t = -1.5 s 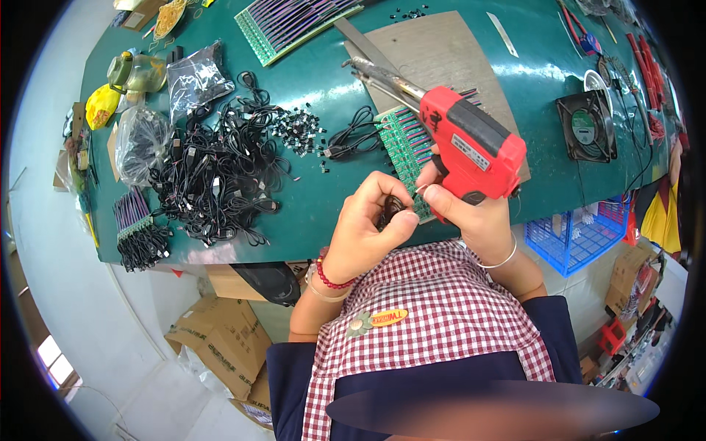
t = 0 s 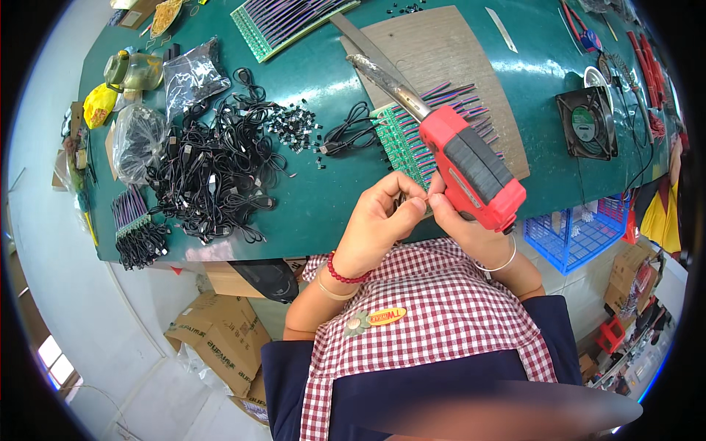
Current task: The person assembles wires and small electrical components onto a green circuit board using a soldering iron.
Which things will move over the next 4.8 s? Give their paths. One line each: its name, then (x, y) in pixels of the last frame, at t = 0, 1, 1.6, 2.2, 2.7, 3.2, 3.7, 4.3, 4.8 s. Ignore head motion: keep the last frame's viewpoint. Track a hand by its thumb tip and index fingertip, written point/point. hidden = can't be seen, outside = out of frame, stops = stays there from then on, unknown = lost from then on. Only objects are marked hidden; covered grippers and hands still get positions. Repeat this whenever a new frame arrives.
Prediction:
red soldering gun: (455, 143) (469, 121) (492, 175) (486, 173) (486, 174) (487, 175) (488, 176) (494, 177) (483, 177)
coiled black USB cable: (399, 203) (387, 190) (363, 114) (365, 108) (365, 107) hidden hidden hidden hidden
left hand: (420, 200)/(421, 204) (403, 181)/(401, 174) (379, 133)/(377, 130) stops
right hand: (434, 200)/(437, 175) (446, 178)/(449, 164) (483, 209)/(480, 188) (478, 210)/(479, 193) (476, 213)/(477, 195) (475, 214)/(478, 195) (478, 212)/(480, 194) (482, 213)/(485, 192) (473, 213)/(477, 196)

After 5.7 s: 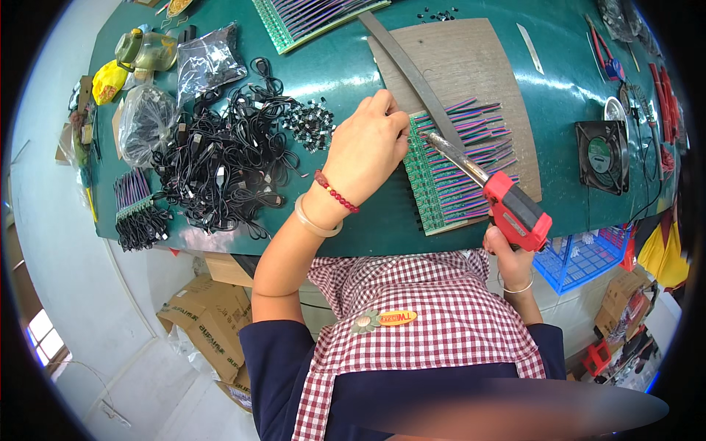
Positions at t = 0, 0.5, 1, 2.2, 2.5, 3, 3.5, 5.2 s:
red soldering gun: (504, 195) (501, 196) (504, 197) (498, 205) (492, 208) (491, 208) (501, 208) hidden
right hand: (490, 230)/(494, 212) (487, 231)/(492, 212) (490, 232)/(494, 211) (480, 239)/(484, 229) stops

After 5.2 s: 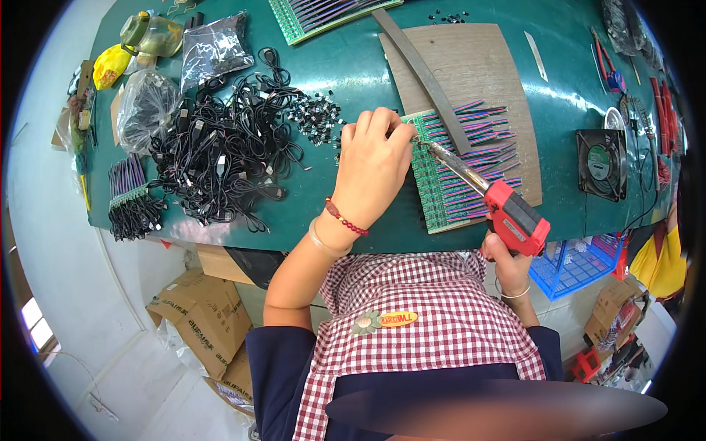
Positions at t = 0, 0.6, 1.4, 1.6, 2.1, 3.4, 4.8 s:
red soldering gun: hidden (512, 203) (535, 198) (537, 197) (523, 161) (485, 153) (523, 188)
coiled black USB cable: (389, 130) (390, 130) (373, 154) stops
coiled black USB cable: hidden hidden hidden hidden (378, 191) (413, 217) (400, 150)
left hand: (404, 146)/(410, 136) (404, 145)/(409, 137) (284, 163)/(272, 159) (289, 145)/(275, 140) (387, 205)/(373, 187) (438, 209)/(433, 207) (404, 149)/(403, 147)

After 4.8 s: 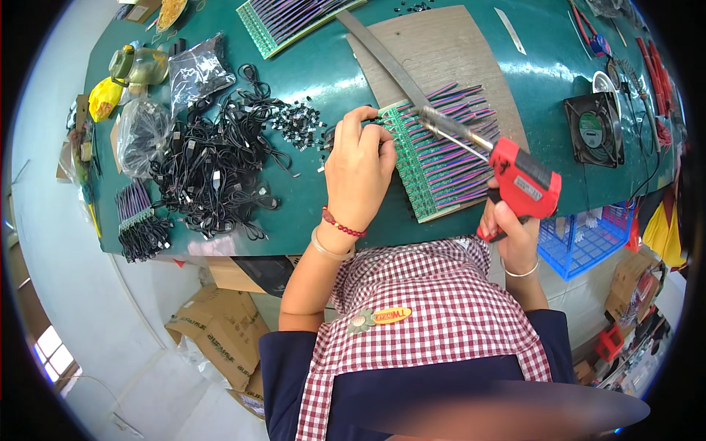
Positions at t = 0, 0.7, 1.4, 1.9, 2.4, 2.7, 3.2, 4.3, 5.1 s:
red soldering gun: (511, 165) (495, 188) (496, 191) (490, 192) (489, 193) (495, 193) (496, 193) (494, 198) (542, 174)
coiled black USB cable: (381, 143) (370, 127) (371, 127) hidden hidden hidden hidden hidden (357, 161)
left hand: (385, 143)/(382, 140) (387, 139)/(384, 135) (387, 139)/(385, 133) (386, 137)/(385, 136) (387, 138)/(384, 136) (388, 139)/(385, 137) (388, 139)/(384, 134) (388, 143)/(387, 133) (289, 168)/(278, 157)
right hand: (496, 203)/(492, 181) (484, 221)/(485, 208) (480, 226)/(483, 212) (477, 226)/(480, 211) (476, 226)/(481, 212) (480, 228)/(484, 214) (480, 229)/(484, 215) (478, 233)/(481, 218) (520, 206)/(516, 180)

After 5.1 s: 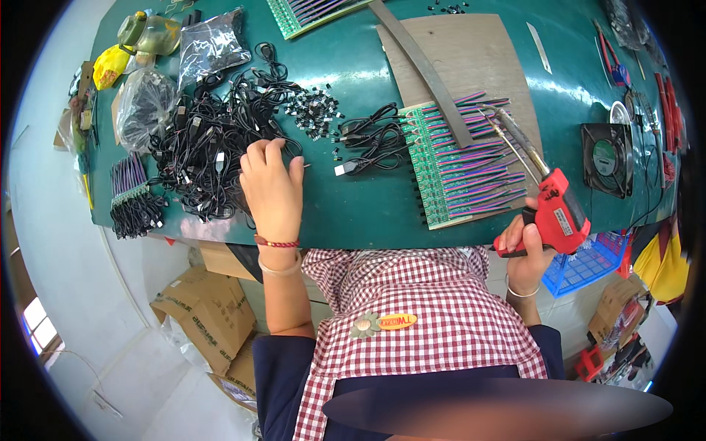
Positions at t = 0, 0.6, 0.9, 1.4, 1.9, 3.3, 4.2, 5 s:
red soldering gun: (555, 195) (558, 189) (515, 150) (484, 137) (511, 144) (479, 180) (505, 169) (495, 140)
coiled black USB cable: hidden (320, 154) (424, 202) (436, 217) (429, 220) (414, 218) (412, 216) (422, 218)
left hand: (299, 158)/(289, 145) (333, 198)/(327, 165) (403, 230)/(413, 210) (415, 242)/(435, 217) (424, 199)/(438, 221) (442, 215)/(434, 225) (438, 209)/(432, 203) (438, 203)/(440, 199)
right hand: (531, 224)/(528, 197) (526, 222)/(526, 191) (476, 200)/(491, 161) (456, 194)/(457, 186) (472, 197)/(481, 165) (459, 212)/(462, 201) (456, 220)/(474, 177) (460, 201)/(464, 185)

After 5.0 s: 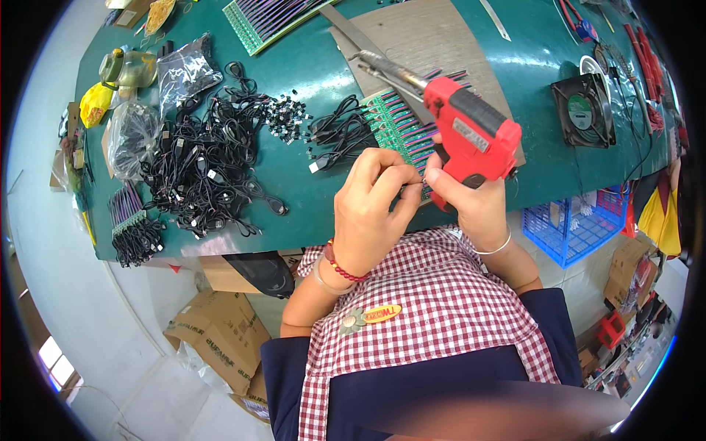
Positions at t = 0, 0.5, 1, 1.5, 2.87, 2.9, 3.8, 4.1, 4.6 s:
red soldering gun: (455, 110) (512, 149) (487, 177) (483, 183) (485, 191) (485, 192) (488, 191) (484, 192) (629, 197)
coiled black USB cable: (396, 198) (375, 152) hidden hidden hidden hidden hidden hidden hidden
left hand: (410, 183)/(410, 177) (378, 144)/(376, 143) (375, 137)/(372, 136) stops
right hand: (430, 175)/(432, 160) (494, 186)/(492, 163) (476, 211)/(476, 193) (473, 216)/(475, 204) (474, 223)/(475, 205) (473, 223)/(474, 206) (472, 225)/(473, 212) (469, 226)/(472, 214) (596, 213)/(598, 184)

